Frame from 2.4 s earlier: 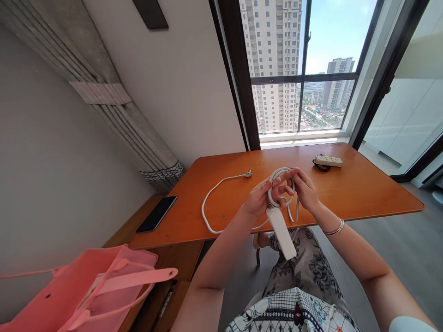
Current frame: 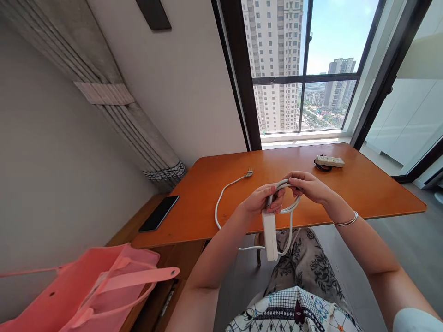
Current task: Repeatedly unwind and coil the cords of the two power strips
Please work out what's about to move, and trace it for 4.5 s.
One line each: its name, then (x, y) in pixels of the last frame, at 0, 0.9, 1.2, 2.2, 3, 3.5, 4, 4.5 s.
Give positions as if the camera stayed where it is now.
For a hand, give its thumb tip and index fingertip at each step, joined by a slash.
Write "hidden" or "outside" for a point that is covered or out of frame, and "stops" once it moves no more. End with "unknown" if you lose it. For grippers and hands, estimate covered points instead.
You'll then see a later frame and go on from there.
white power strip with blue sockets and light grey cord: (270, 235) (275, 233) (278, 240) (284, 234) (281, 215) (283, 221) (275, 204) (274, 212)
left hand: (276, 186)/(278, 197) (280, 182)/(282, 195) (276, 178)/(274, 192) (274, 178)/(272, 191) (265, 174)/(269, 185) (258, 167)/(265, 184) (267, 178)/(267, 180) (278, 183)/(276, 182)
right hand: (286, 179)/(283, 185) (284, 177)/(286, 183) (294, 179)/(283, 179) (289, 186)/(283, 199) (289, 204)/(282, 189) (289, 207)/(278, 191) (291, 217)/(284, 209) (283, 203)/(276, 200)

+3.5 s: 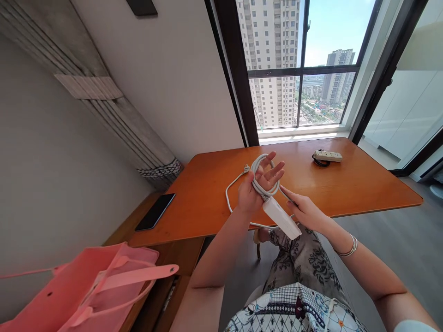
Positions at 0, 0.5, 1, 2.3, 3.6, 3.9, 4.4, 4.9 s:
white power strip with blue sockets and light grey cord: (281, 218) (273, 201) (272, 209) (264, 247) (281, 236) (281, 234) (282, 234) (283, 231)
left hand: (254, 164)/(262, 181) (264, 174)/(265, 177) (276, 179)/(273, 179) (267, 184)/(263, 198) (273, 172)/(273, 192) (273, 173)/(271, 193) (273, 174)/(272, 188) (271, 172)/(269, 187)
right hand: (287, 203)/(276, 187) (289, 213)/(282, 206) (281, 200)/(273, 197) (299, 183)/(283, 191) (295, 171)/(288, 184) (297, 173)/(289, 186) (302, 169)/(293, 181) (305, 172)/(292, 184)

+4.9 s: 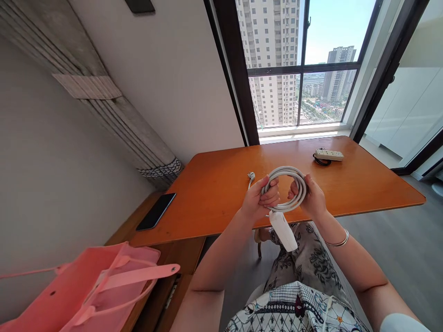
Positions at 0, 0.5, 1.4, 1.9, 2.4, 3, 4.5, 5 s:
white power strip with blue sockets and light grey cord: (283, 231) (283, 228) (286, 228) (286, 229) (271, 203) (263, 190) (273, 219) (277, 225)
left hand: (271, 172)/(269, 186) (269, 168)/(273, 185) (273, 169)/(271, 185) (260, 166)/(264, 183) (226, 148)/(241, 165) (199, 140)/(225, 146) (267, 163)/(274, 185) (266, 164)/(277, 185)
right hand: (305, 172)/(292, 184) (306, 171)/(294, 183) (309, 177)/(297, 175) (304, 183)/(292, 187) (281, 202)/(275, 192) (277, 208)/(273, 201) (283, 161)/(276, 158) (292, 165)/(288, 179)

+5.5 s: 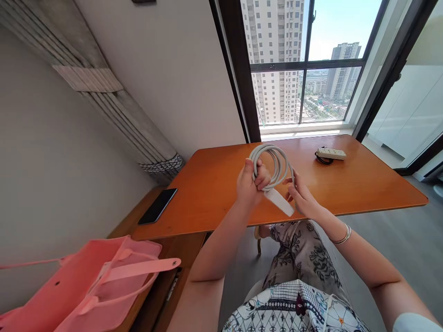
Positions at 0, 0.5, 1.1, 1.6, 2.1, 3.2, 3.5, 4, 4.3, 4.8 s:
white power strip with blue sockets and light grey cord: (279, 202) (279, 195) (273, 207) (290, 221) (290, 229) (280, 226) (280, 228) (281, 229) (289, 225) (289, 227)
left hand: (246, 150)/(259, 167) (269, 161)/(270, 172) (274, 174)/(275, 178) (272, 164)/(279, 179) (276, 168)/(282, 182) (267, 178)/(276, 176) (282, 206)/(285, 187) (285, 186)/(286, 194) (281, 176)/(283, 185) (273, 167)/(275, 185)
right hand: (287, 185)/(287, 166) (283, 219)/(273, 190) (286, 210)/(282, 183) (275, 198)/(281, 176) (277, 195)/(279, 165) (299, 174)/(300, 180) (302, 173)/(303, 180) (300, 174)/(300, 182) (300, 172)/(299, 180) (309, 178)/(298, 175)

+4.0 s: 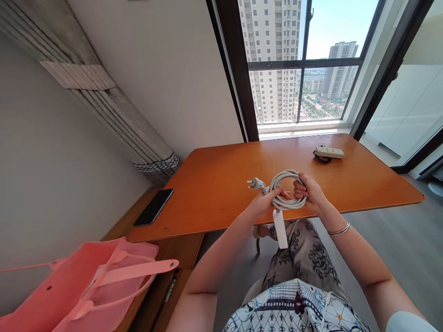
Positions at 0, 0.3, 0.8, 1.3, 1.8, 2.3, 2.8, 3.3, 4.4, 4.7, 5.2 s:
white power strip with blue sockets and light grey cord: (280, 229) (289, 224) (288, 226) (286, 219) (289, 186) (291, 188) (291, 192) (288, 194) (300, 182) (305, 181) (302, 185)
left hand: (285, 185)/(285, 193) (280, 175)/(282, 185) (272, 166)/(274, 184) (257, 163)/(262, 178) (278, 179)/(279, 185) (278, 181)/(278, 184) (276, 177)/(279, 188) (283, 185)/(289, 190) (271, 176)/(279, 185) (274, 183)/(283, 183) (263, 181)/(275, 195)
right hand: (299, 173)/(299, 181) (299, 171)/(298, 180) (308, 177)/(297, 174) (288, 224)/(277, 213) (291, 187)/(286, 181) (291, 192)/(289, 181) (291, 193)/(287, 190) (288, 195)/(286, 197) (300, 183)/(298, 183) (305, 181)/(302, 180) (302, 187)/(295, 186)

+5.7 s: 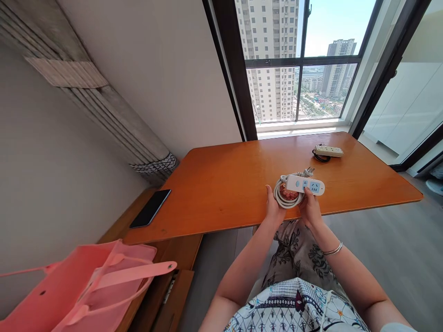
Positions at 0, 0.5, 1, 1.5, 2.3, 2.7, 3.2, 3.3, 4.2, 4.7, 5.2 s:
white power strip with blue sockets and light grey cord: (305, 185) (303, 188) (339, 175) (350, 169) (349, 174) stops
left hand: (269, 181)/(283, 187) (273, 186)/(277, 195) (285, 190)/(282, 188) (288, 198)/(289, 197) (288, 199)/(289, 200) (288, 199)/(290, 200) (287, 198)/(288, 197) (282, 196)/(282, 194) (274, 200)/(271, 193) stops
right hand: (305, 187)/(303, 184) (301, 190)/(298, 188) (336, 176)/(334, 176) (348, 168)/(348, 173) (347, 172)/(358, 167) (301, 191)/(301, 183) (296, 196)/(297, 186) stops

